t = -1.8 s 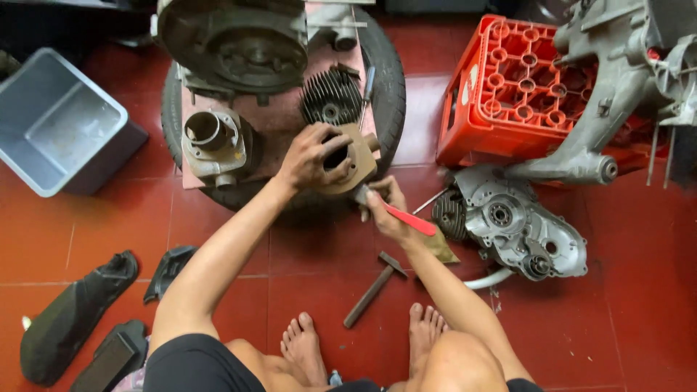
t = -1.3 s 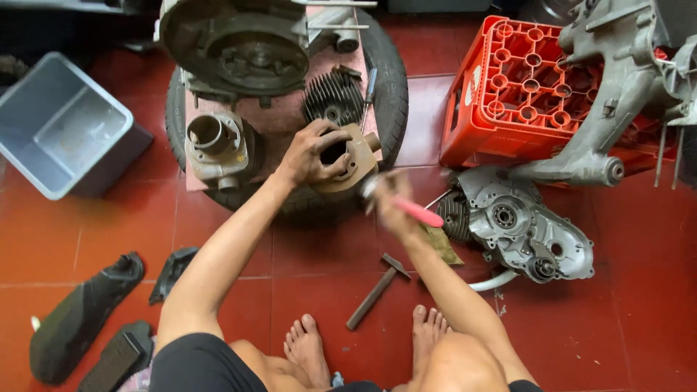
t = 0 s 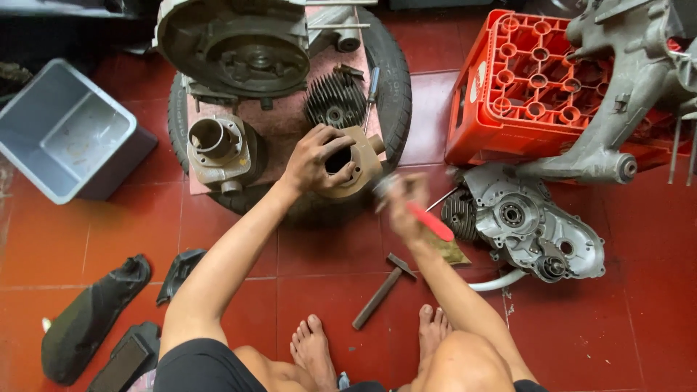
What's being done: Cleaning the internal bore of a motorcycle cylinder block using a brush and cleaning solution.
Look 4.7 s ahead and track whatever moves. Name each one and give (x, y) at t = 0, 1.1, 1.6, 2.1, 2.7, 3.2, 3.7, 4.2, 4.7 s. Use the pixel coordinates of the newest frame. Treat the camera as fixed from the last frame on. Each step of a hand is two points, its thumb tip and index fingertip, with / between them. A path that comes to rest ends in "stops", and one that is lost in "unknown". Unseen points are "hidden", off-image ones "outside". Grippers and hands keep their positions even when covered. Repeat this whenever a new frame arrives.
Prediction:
red-handled paintbrush: (415, 211) (408, 213) (390, 230) (403, 222) (399, 222) (414, 208) (411, 211) (416, 207) (404, 207)
left hand: (356, 164)/(355, 142) (357, 168)/(355, 147) (357, 177)/(355, 155) stops
right hand: (378, 186)/(380, 182) (383, 192)/(383, 186) (370, 207)/(373, 203) (384, 197)/(384, 193) (381, 196)/(384, 194) (389, 189)/(389, 185) (386, 189)/(388, 186) (394, 188)/(394, 184) (376, 192)/(375, 191)

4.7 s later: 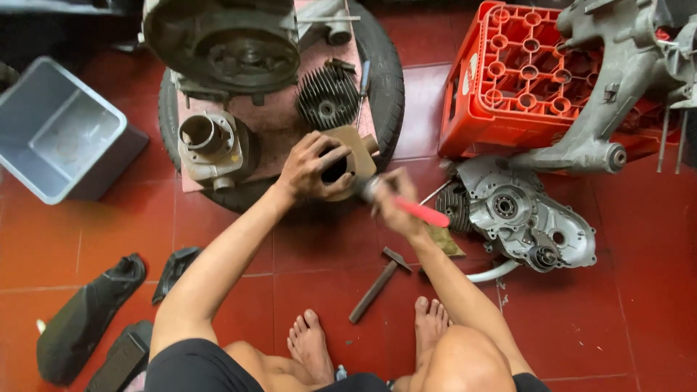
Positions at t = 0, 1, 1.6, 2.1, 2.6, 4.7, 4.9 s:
red-handled paintbrush: (403, 204) (379, 225) (426, 187) (416, 195) (399, 211) (412, 202) (383, 217)
right hand: (374, 189)/(374, 188) (356, 215)/(355, 208) (399, 169)/(400, 163) (394, 176)/(394, 169) (385, 182)/(381, 176) (378, 193)/(386, 185) (361, 197)/(367, 195)

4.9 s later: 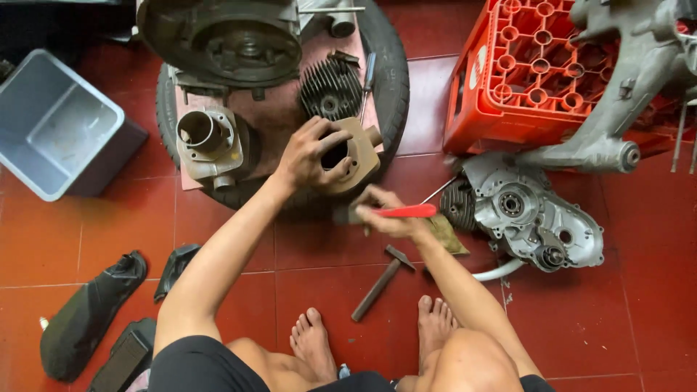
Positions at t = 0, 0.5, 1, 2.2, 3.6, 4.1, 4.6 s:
red-handled paintbrush: (387, 213) (408, 200) (411, 199) (413, 186) (407, 133) stops
left hand: (353, 159)/(350, 136) (354, 159)/(351, 138) (351, 159)/(348, 137) (353, 166)/(349, 143) (350, 171)/(348, 149) stops
right hand: (364, 194)/(370, 191) (385, 178)/(386, 175) (390, 179)/(388, 176) (388, 169)/(387, 169) (381, 155)/(383, 155) (383, 159)/(380, 157) (377, 151)/(377, 148)

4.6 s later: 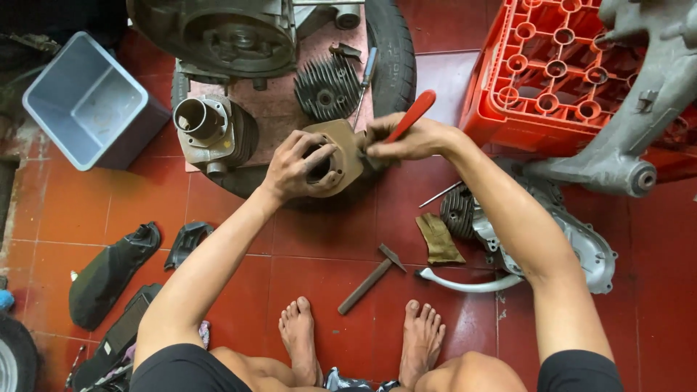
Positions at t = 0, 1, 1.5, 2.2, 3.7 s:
rusty brown finned cylinder block: (331, 160) (334, 160) (322, 163) (312, 166) (316, 164)
red-handled paintbrush: (399, 130) (419, 145) (407, 163) (355, 233) (355, 235)
left hand: (338, 168)/(336, 145) (343, 151)/(328, 141) (304, 162)/(303, 153) (285, 165)/(288, 149) (285, 164)/(288, 147)
right hand: (369, 146)/(371, 144) (388, 133)/(387, 127) (382, 143)/(382, 138) (328, 219)/(331, 209) (333, 216)/(335, 205)

